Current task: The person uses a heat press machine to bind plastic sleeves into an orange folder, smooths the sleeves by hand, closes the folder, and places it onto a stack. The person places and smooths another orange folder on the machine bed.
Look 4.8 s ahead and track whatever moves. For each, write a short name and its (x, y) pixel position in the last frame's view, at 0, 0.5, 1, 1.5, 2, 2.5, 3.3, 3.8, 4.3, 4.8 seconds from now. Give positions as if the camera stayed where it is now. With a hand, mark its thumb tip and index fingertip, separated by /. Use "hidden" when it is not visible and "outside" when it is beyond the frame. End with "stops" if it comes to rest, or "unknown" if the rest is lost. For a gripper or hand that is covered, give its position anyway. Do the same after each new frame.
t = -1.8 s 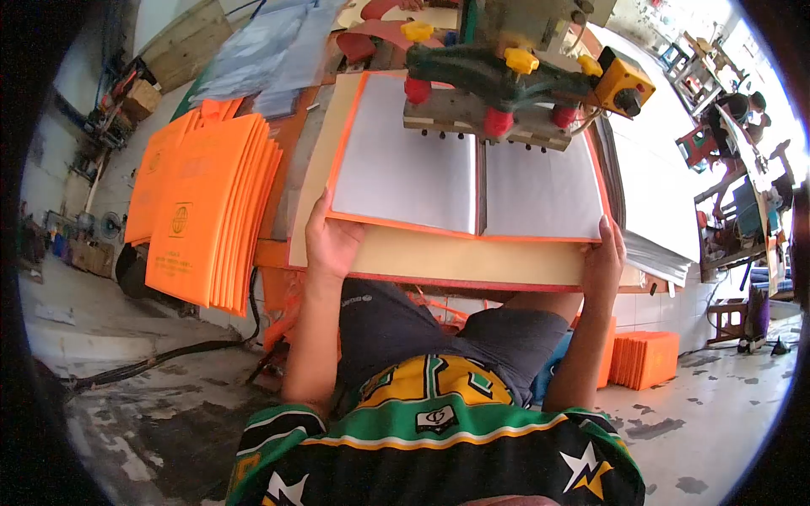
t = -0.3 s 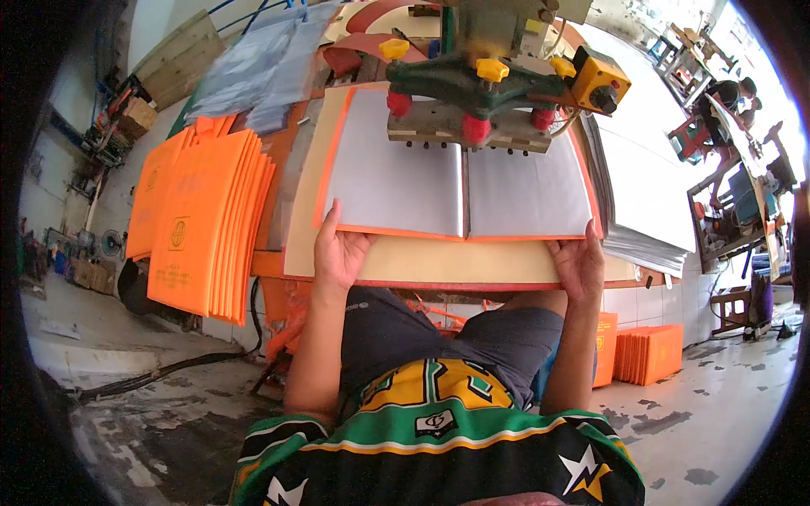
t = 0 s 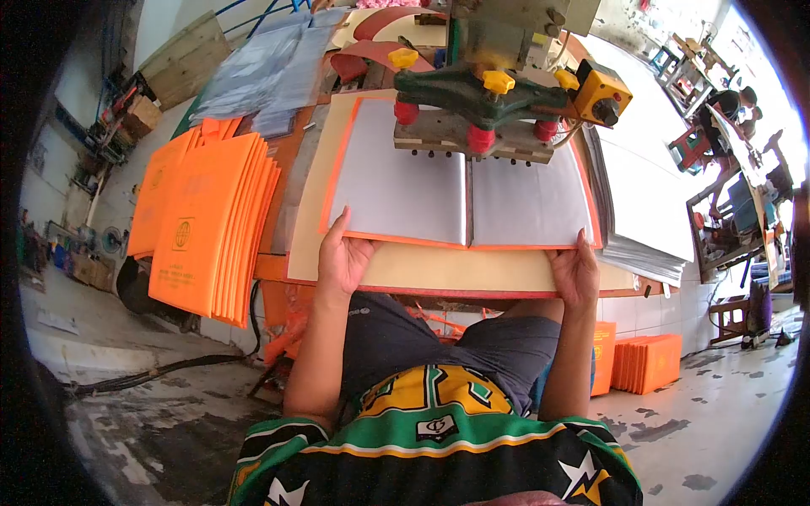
left hand: (344, 208)/(361, 195) (344, 205)/(362, 193) (371, 211)/(386, 193) (403, 209)/(412, 194) (400, 212)/(413, 195) (399, 210)/(412, 192) (391, 210)/(410, 193) (395, 211)/(412, 194) (392, 211)/(408, 195) (392, 229)/(399, 213)
right hand: (585, 231)/(569, 214) (584, 226)/(565, 209) (566, 221)/(549, 202) (539, 219)/(524, 203) (539, 221)/(524, 206) (536, 221)/(523, 205) (528, 227)/(517, 210) (519, 229)/(511, 213) (518, 228)/(510, 213) (520, 239)/(513, 223)

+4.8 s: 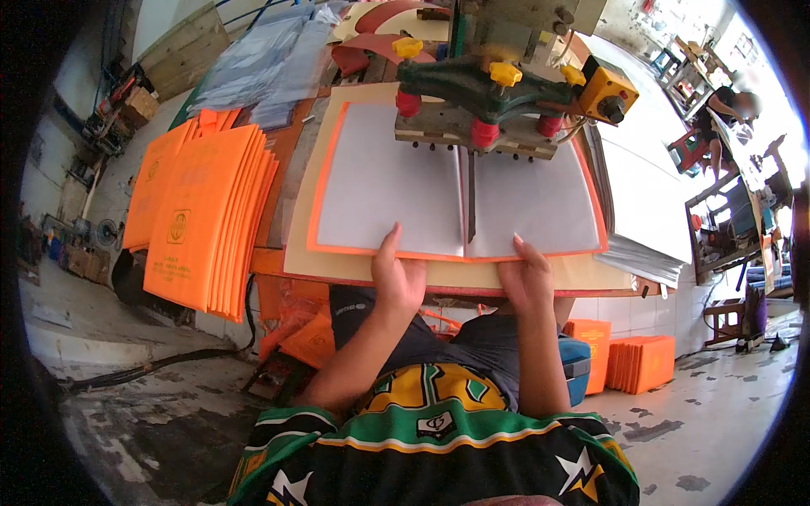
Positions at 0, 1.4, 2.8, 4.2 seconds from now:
orange folder with plastic sleeves: (461, 185) (419, 247) (358, 259) (357, 260)
left hand: (392, 224)/(399, 208) (287, 299)/(293, 283) (339, 373)/(311, 323) (342, 389)/(315, 333)
right hand: (520, 236)/(513, 220) (540, 329)/(535, 306) (435, 310)/(405, 316) (411, 331)/(405, 303)

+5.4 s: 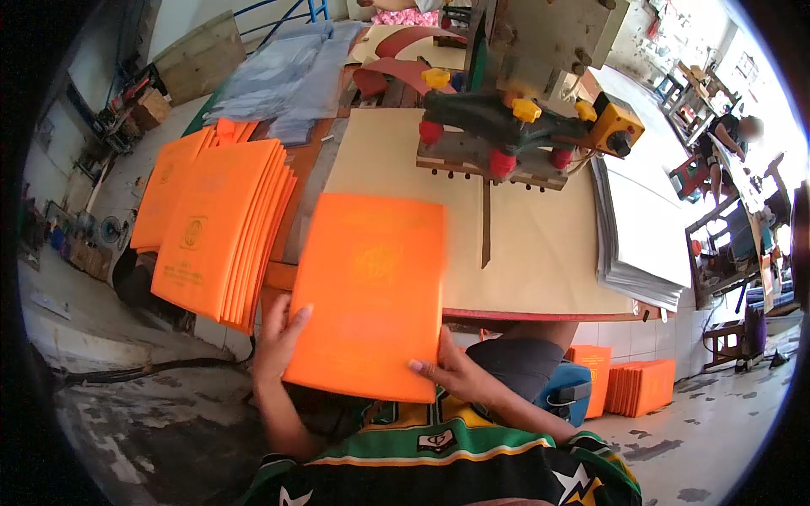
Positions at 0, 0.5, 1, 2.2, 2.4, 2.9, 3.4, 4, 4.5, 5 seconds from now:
orange folder with plastic sleeves: (372, 291) (340, 193) (348, 230) (352, 235) (354, 225) (349, 241) (348, 239) (353, 221) (426, 194) (386, 202)
left hand: (305, 302)/(307, 303) (268, 269)/(263, 248) (261, 238)/(261, 211) (251, 232)/(258, 200) (276, 243)/(283, 212) (276, 258)/(282, 231) (280, 261)/(287, 232) (272, 242)/(286, 227) (280, 303)/(306, 245) (318, 321)/(337, 282)
right hand: (411, 363)/(414, 328) (416, 298)/(424, 264) (426, 282)/(438, 251) (440, 262)/(438, 251) (441, 257)/(438, 247) (431, 276)/(433, 255) (432, 274)/(433, 251) (427, 264)/(431, 244) (504, 249)/(484, 229) (459, 284)/(441, 263)

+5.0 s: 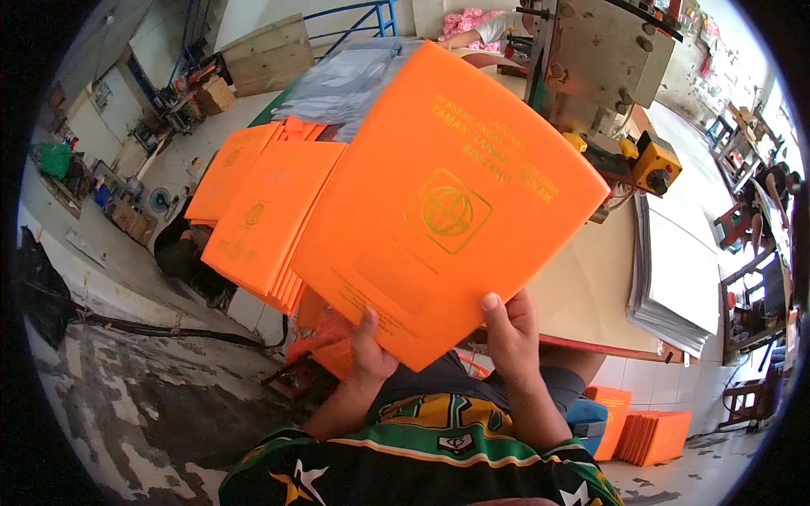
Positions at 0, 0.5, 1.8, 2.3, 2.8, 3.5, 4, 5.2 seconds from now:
orange folder with plastic sleeves: (443, 213) (266, 186) (212, 217) (197, 205) (203, 155) (225, 166) (230, 163) (247, 165)
empty orange folder: (263, 213) (263, 213) (263, 213) (263, 213) (263, 213) (263, 213) (263, 213) (296, 210)
left hand: (363, 310)/(386, 279) (219, 292)/(233, 261) (174, 297)/(182, 283) (162, 257)/(168, 250) (175, 183)/(180, 183) (198, 194)/(202, 198) (199, 191)/(200, 194) (298, 287)/(277, 245)
right hand: (498, 292)/(484, 273) (585, 295)/(583, 290) (599, 300)/(594, 301) stops

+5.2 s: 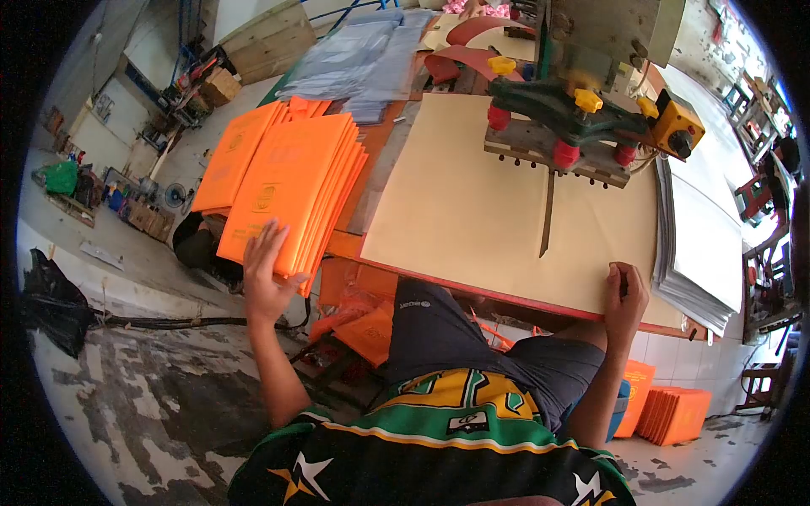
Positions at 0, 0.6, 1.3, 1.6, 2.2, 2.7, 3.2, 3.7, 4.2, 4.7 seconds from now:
empty orange folder: (278, 190) (279, 191) (232, 203) (277, 231) (368, 299) (373, 298) (444, 237) (416, 230) (406, 246) (353, 272)
left hand: (307, 267)/(283, 226) (297, 248)/(288, 224) (166, 290)/(164, 279) (149, 316)/(155, 294) (159, 324)/(173, 286) (208, 206)/(220, 148) (387, 203)/(347, 166) (391, 166)/(414, 147) (380, 179)/(410, 168) (333, 200)/(371, 185)
right hand: (617, 267)/(616, 269) (616, 269)/(617, 268) (617, 268)/(617, 270) (621, 275)/(614, 278) (544, 269)/(490, 293) (512, 328)/(467, 305) (525, 349)/(520, 289) (469, 388)/(461, 305) (513, 341)/(514, 261) (533, 340)/(521, 303)

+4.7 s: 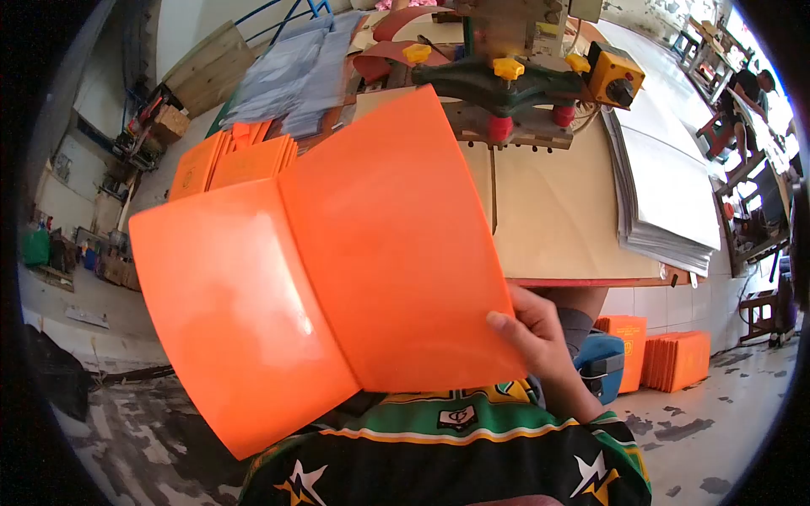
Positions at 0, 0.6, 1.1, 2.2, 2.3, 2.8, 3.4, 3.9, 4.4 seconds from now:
empty orange folder: (316, 285) (327, 305) (436, 268) (471, 233) (476, 228) (482, 203) (482, 179) stops
left hand: (280, 219)/(315, 197) (279, 229)/(313, 210) (281, 234)/(314, 218) (487, 295)/(480, 246) (487, 288)/(482, 240) (461, 251)/(453, 213) (460, 215)/(456, 182) (462, 209)/(455, 177) (461, 208)/(455, 175)
right hand: (492, 319)/(475, 285) (478, 307)/(461, 293) (572, 291)/(560, 278) (504, 290)/(508, 256) (506, 285)/(511, 252) (520, 240)/(523, 212) (518, 208)/(523, 186) (517, 199)/(521, 177) unknown

